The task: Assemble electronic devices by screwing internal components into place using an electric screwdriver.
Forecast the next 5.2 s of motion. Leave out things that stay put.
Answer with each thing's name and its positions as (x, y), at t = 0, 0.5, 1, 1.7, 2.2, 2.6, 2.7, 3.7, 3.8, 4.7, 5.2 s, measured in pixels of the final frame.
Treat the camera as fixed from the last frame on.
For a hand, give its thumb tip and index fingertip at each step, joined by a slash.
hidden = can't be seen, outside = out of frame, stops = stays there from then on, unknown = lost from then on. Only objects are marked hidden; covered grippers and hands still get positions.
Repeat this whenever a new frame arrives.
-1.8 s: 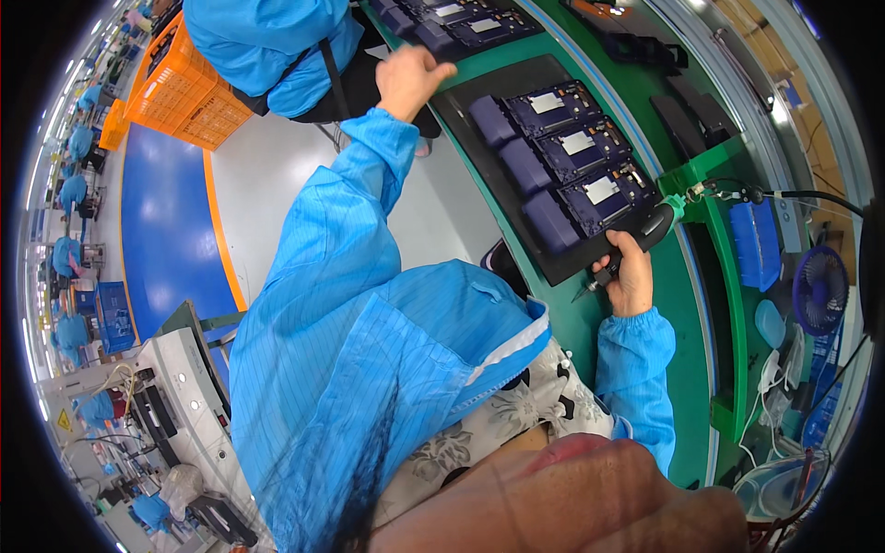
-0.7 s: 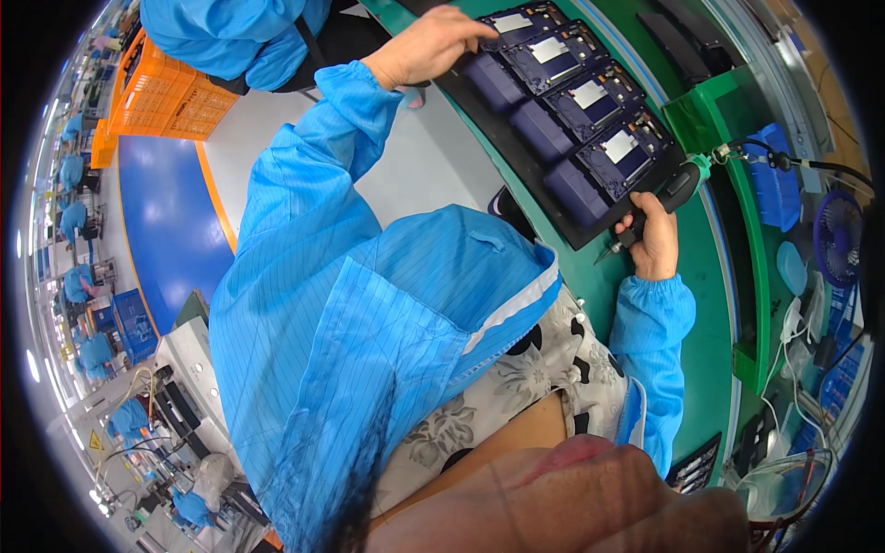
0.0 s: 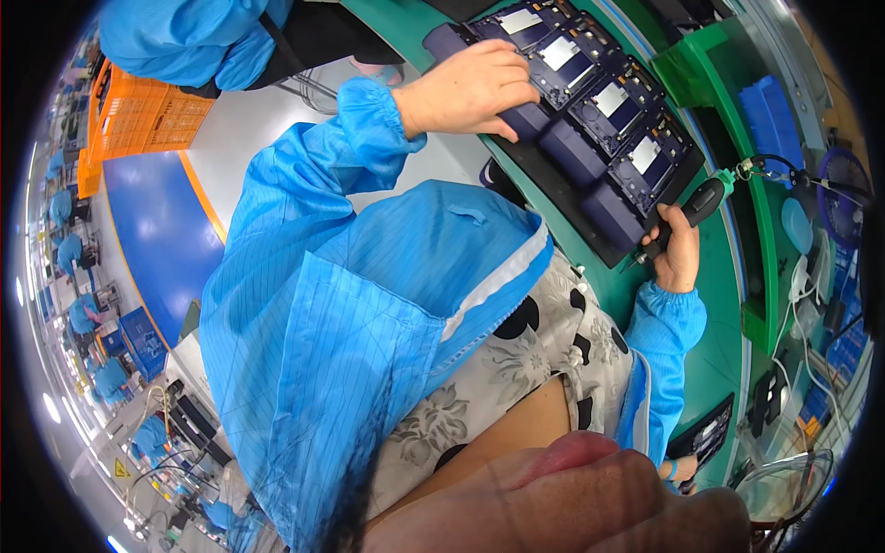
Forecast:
black and green electric screwdriver: (696, 206) (695, 203) (713, 244) (715, 250) (693, 253) (720, 287) (711, 289) (776, 369) (774, 342) (572, 158) (575, 174)
black tray of devices: (570, 127) (570, 115) (575, 124) (571, 118) (568, 115) (588, 130) (587, 135) (579, 124) stops
black tray of devices: outside outside outside outside outside (431, 3) (434, 2) outside stops
left hand: (506, 145)/(537, 97) (499, 146)/(515, 99) outside outside outside outside outside outside outside unknown
right hand: (664, 204)/(664, 209) (665, 206)/(668, 209) (681, 243)/(686, 242) (681, 255)/(684, 254) (664, 254)/(661, 261) (678, 281)/(680, 287) (677, 280)/(681, 287) (774, 275)/(768, 296) (762, 257)/(773, 282) (506, 119)/(584, 106) (505, 116)/(554, 118)

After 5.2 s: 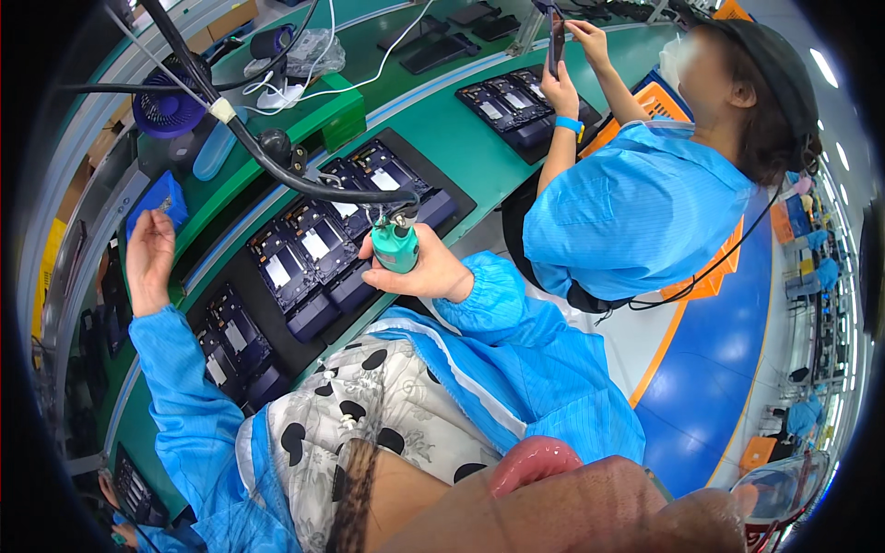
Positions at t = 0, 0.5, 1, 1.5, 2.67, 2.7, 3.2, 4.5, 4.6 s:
black and green electric screwdriver: (396, 247) (407, 227) (396, 176) (403, 176) (521, 137) (522, 139) (496, 149) (433, 162) (418, 162)
small metal screws: (160, 210) (234, 238) (334, 272) hidden hidden hidden hidden hidden hidden
left hand: (145, 213)/(150, 211) (280, 261)/(290, 263) (311, 249)/(331, 254) (316, 255)/(342, 267) (309, 265)/(324, 262) (309, 265)/(324, 263) (316, 268)/(331, 263) (311, 248)/(341, 268) (312, 250)/(343, 268)
right hand: (369, 284)/(365, 258) (369, 265)/(368, 244) (453, 131)/(378, 129) (479, 125)/(392, 128) (591, 111)/(512, 99) (583, 112)/(510, 103) (517, 121)/(483, 126) (533, 114)/(425, 114) (513, 122)/(405, 123)

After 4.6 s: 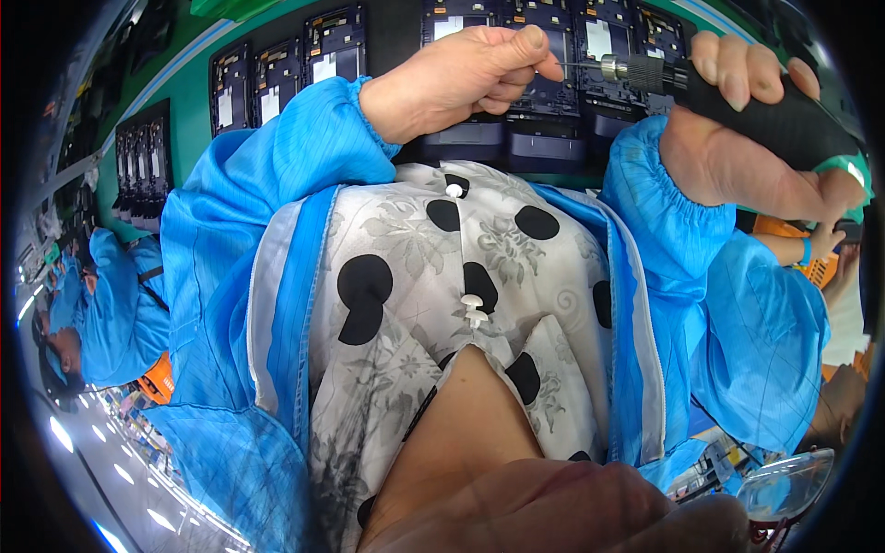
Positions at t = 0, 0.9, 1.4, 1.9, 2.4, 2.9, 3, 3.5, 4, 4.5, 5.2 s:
black and green electric screwdriver: (767, 115) (745, 140) (738, 138) (730, 124) (719, 112) (714, 91) (715, 86) (716, 37) (720, 50) (714, 45) (714, 37)
left hand: (544, 33)/(556, 82) (529, 40)/(550, 71) (516, 41)/(520, 62) (513, 30)/(522, 55) (517, 22)/(520, 53) (530, 36)/(538, 67) (517, 29)/(529, 62) (490, 26)/(519, 64) (477, 18)/(506, 66) (479, 22)/(508, 69) (481, 18)/(508, 62)
right hand: (851, 228)/(809, 94) (821, 259)/(784, 122) (793, 177)/(749, 101) (779, 147)/(736, 86) (762, 132)/(716, 78) (713, 60)/(697, 47) (723, 57)/(704, 45) (834, 106)/outside (854, 186)/(759, 6) (841, 178)/(753, 9) (844, 173)/outside

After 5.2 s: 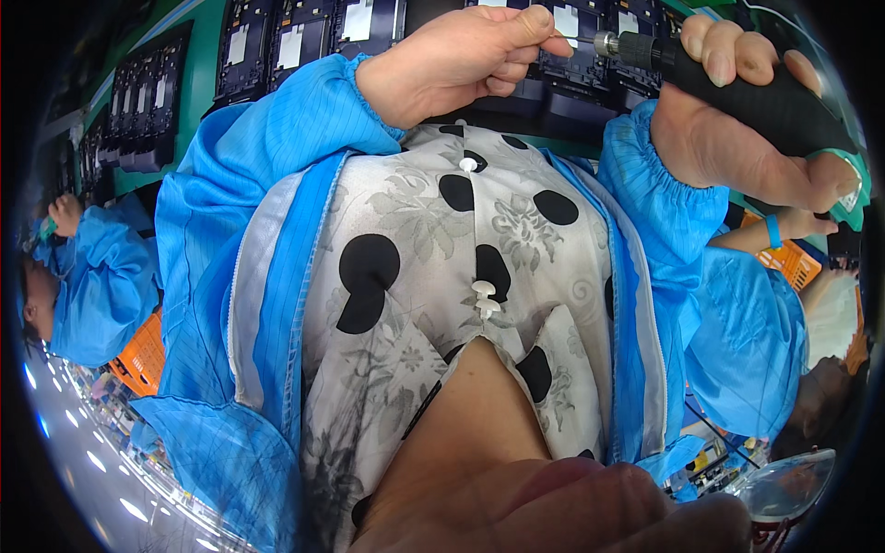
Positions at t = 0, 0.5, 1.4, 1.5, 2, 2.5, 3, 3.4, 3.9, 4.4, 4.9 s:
black and green electric screwdriver: (754, 94) (751, 115) (746, 145) (745, 148) (706, 116) (697, 110) (716, 122) (690, 105) (696, 107) (688, 107) (704, 109)
left hand: (548, 13)/(561, 57) (554, 14)/(565, 56) (539, 23)/(558, 54) (512, 16)/(532, 25) outside/(494, 11) outside/(503, 8) (503, 8)/(517, 20) (610, 57)/(570, 45) (611, 81)/(582, 43) stops

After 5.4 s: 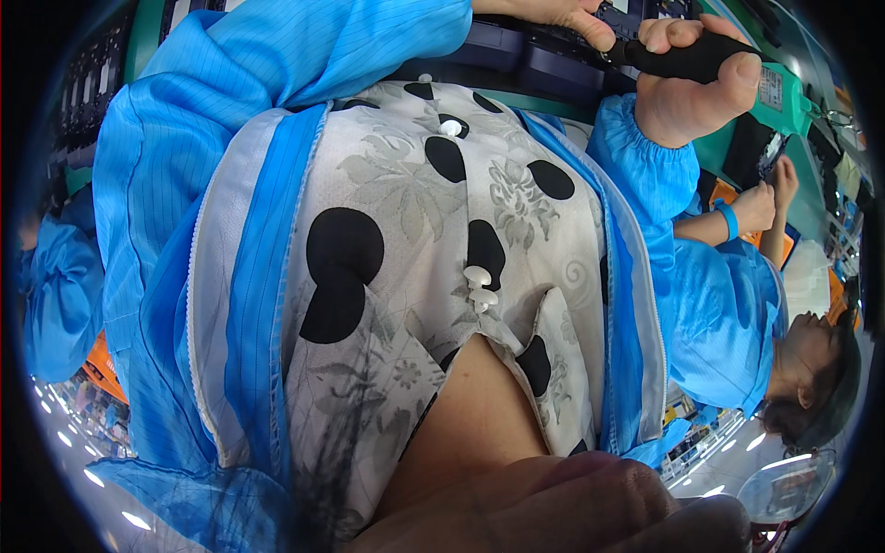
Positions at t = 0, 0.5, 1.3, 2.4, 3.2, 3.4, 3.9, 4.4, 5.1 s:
black and green electric screwdriver: (702, 64) (697, 61) (734, 78) (729, 72) (729, 53) (728, 44) (736, 53) stops
left hand: (603, 49)/(560, 12) (602, 50)/(561, 16) outside (510, 3)/(527, 45) (516, 10)/(529, 40) outside/(528, 26) (510, 2)/(524, 37) (523, 5)/(528, 40) (528, 5)/(530, 38)
right hand: (754, 81)/(708, 22) (756, 85)/(706, 20) (798, 102)/(753, 30) (816, 160)/(774, 47) (818, 142)/(772, 32) (826, 127)/(773, 16) (831, 129)/(779, 20) (832, 118)/(778, 13) unknown

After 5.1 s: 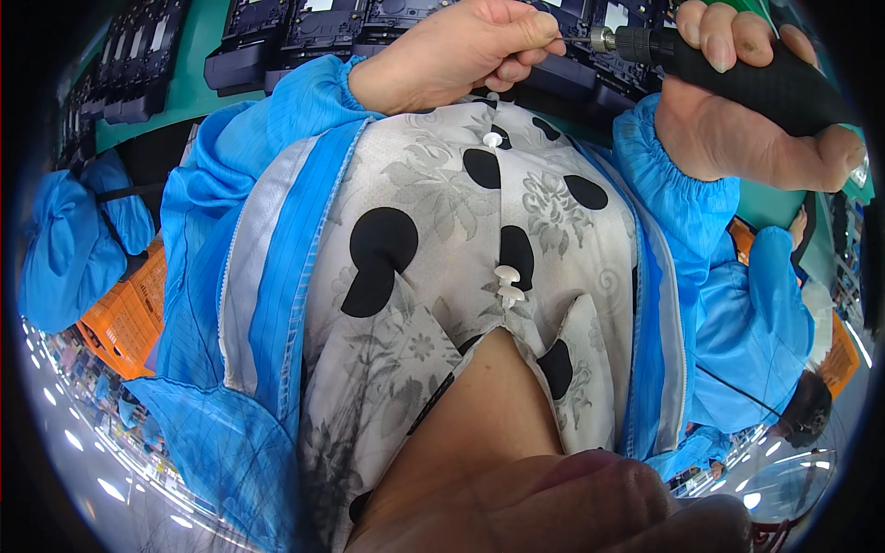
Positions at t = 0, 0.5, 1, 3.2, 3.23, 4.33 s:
black and green electric screwdriver: (754, 80) (736, 79) (713, 62) (772, 55) (770, 50) outside
left hand: (553, 21)/(554, 54) outside/(546, 1) outside outside/(507, 10) outside/(507, 11) outside

